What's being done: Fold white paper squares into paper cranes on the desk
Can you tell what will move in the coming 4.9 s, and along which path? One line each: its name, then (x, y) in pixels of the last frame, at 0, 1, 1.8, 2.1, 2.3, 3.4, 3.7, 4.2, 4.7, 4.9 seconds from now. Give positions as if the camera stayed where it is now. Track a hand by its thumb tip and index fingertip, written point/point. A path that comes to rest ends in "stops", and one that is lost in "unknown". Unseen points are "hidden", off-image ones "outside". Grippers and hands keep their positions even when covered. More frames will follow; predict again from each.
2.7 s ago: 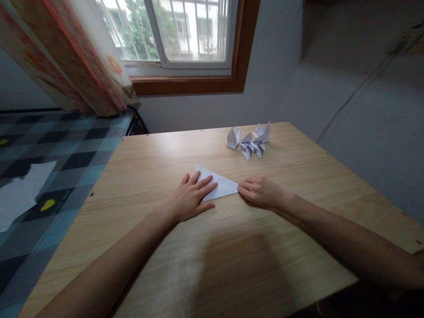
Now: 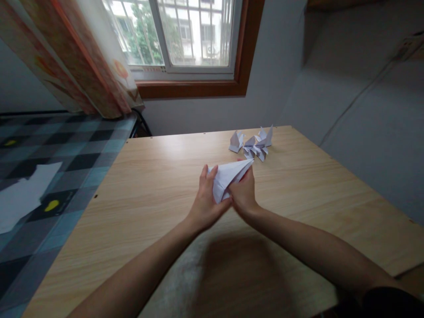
partly folded white paper square: (227, 178) (218, 193) (221, 195) (221, 190) (223, 191) (226, 193) stops
left hand: (230, 198)/(217, 167) (208, 206)/(217, 191) (208, 203)/(208, 195) (214, 201)/(211, 203) (216, 197)/(215, 198) (220, 207)/(223, 189) (218, 208)/(221, 192) (215, 207)/(222, 193) (221, 213)/(222, 193) (220, 210)/(222, 194)
right hand: (222, 179)/(232, 162) (213, 201)/(208, 178) (234, 198)/(233, 192) (226, 209)/(228, 199) (230, 199)/(234, 201) (246, 201)/(234, 195) (243, 189)/(234, 185) (242, 193)/(231, 185) (239, 206)/(227, 181) (235, 202)/(227, 185)

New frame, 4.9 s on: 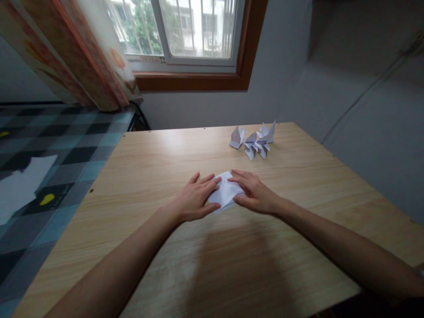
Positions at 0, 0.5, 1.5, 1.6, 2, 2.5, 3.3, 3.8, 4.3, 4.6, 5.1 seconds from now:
left hand: (219, 207)/(221, 191) (218, 207)/(220, 192) (218, 207)/(221, 190) (218, 206)/(221, 190) (217, 206)/(221, 191) (220, 207)/(220, 191) (222, 210)/(221, 174) (218, 210)/(208, 204) (219, 205)/(210, 203) (220, 206)/(209, 202) (218, 199)/(208, 198)
right hand: (235, 199)/(227, 182) (244, 188)/(232, 181) (248, 195)/(233, 179) (248, 195)/(233, 179) (238, 195)/(228, 186) (227, 186)/(225, 182) (239, 198)/(227, 190) (237, 204)/(233, 188) (229, 207)/(225, 182) (234, 206)/(229, 192) (235, 190)/(235, 194)

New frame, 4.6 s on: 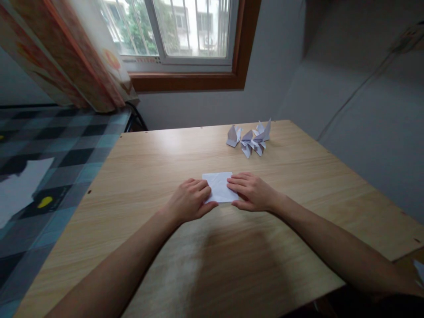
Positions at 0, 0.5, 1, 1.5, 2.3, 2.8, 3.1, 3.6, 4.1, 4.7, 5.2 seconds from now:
left hand: (217, 203)/(206, 200) (216, 197)/(206, 196) (211, 190)/(207, 195) (217, 198)/(224, 189) (207, 190)/(206, 191) (208, 187)/(212, 160) (207, 185)/(208, 162) (203, 175)/(201, 178) (213, 190)/(216, 185) (213, 201)/(222, 195) (219, 200)/(222, 194)
right hand: (232, 203)/(226, 190) (232, 188)/(232, 192) (219, 196)/(223, 195) (215, 194)/(213, 191) (225, 200)/(226, 196) (227, 195)/(218, 195) (226, 197)/(217, 199) (219, 209)/(211, 201) (222, 204)/(212, 201) (228, 193)/(227, 192) (224, 188)/(226, 188)

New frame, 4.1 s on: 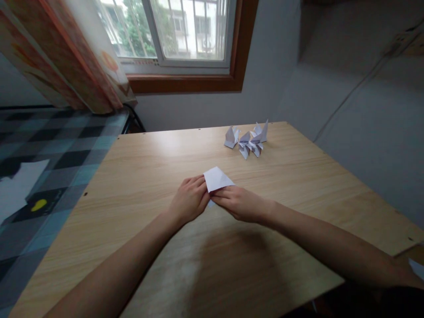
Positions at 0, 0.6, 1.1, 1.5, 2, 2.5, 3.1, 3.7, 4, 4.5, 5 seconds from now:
partly folded white paper square: (216, 183) (217, 189) (218, 187) (215, 186) (222, 190) (219, 187) (215, 197) (213, 204) (215, 204) (216, 202) (218, 203)
left hand: (211, 191)/(214, 186) (211, 202)/(220, 197) (217, 202)/(220, 196) (215, 202)/(219, 193) (214, 204)/(218, 188) (215, 205)/(220, 180) (206, 181)/(204, 175) (209, 181)/(212, 182) (206, 178)/(211, 190) (214, 205)/(217, 187) (213, 207)/(215, 185)
right hand: (220, 206)/(210, 202) (226, 194)/(225, 193) (222, 189)/(224, 189) (219, 195)/(218, 195) (222, 192)/(219, 170) (217, 191)/(214, 169) (222, 182)/(217, 182) (215, 189)/(218, 191) (221, 187)/(216, 191) (221, 215)/(214, 211) (231, 203)/(228, 188)

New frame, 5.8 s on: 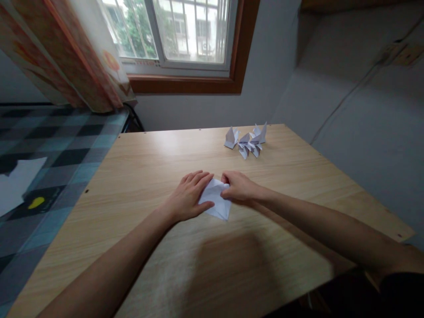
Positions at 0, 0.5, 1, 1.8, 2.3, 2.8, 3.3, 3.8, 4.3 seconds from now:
partly folded white paper square: (216, 198) (215, 182) (213, 191) (218, 190) (218, 190) (219, 186) (219, 192) stops
left hand: (212, 201)/(214, 176) (197, 179)/(204, 182) (211, 199)/(213, 185) (215, 212)/(212, 195) (216, 210)/(209, 199) (211, 191)/(209, 190) (210, 199)/(211, 193) (211, 202)/(216, 190) (213, 205)/(215, 190)
right hand: (224, 195)/(223, 188) (219, 190)/(215, 190) (213, 200)/(210, 178) (228, 200)/(231, 199) (231, 201)/(231, 206) (228, 195)/(226, 196) (224, 222)/(212, 220) (230, 195)/(225, 195) (228, 185)/(225, 188)

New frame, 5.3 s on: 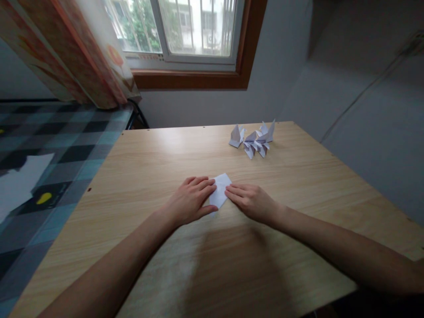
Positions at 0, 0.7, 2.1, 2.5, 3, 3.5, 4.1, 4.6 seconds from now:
partly folded white paper square: (219, 192) (224, 194) (219, 186) (217, 187) (221, 184) (220, 185) (220, 180) (221, 184)
left hand: (218, 208)/(216, 191) (217, 218)/(217, 173) (218, 200)/(212, 202) (211, 196)/(220, 195) (205, 200)/(215, 192) (212, 194)/(212, 193) (212, 186)/(209, 159) (207, 179)/(202, 185)
right hand: (232, 200)/(224, 197) (232, 218)/(233, 206) (218, 202)/(216, 201) (218, 202)/(212, 197) (228, 203)/(224, 196) (232, 200)/(226, 194) (230, 215)/(225, 210) (223, 216)/(215, 205)

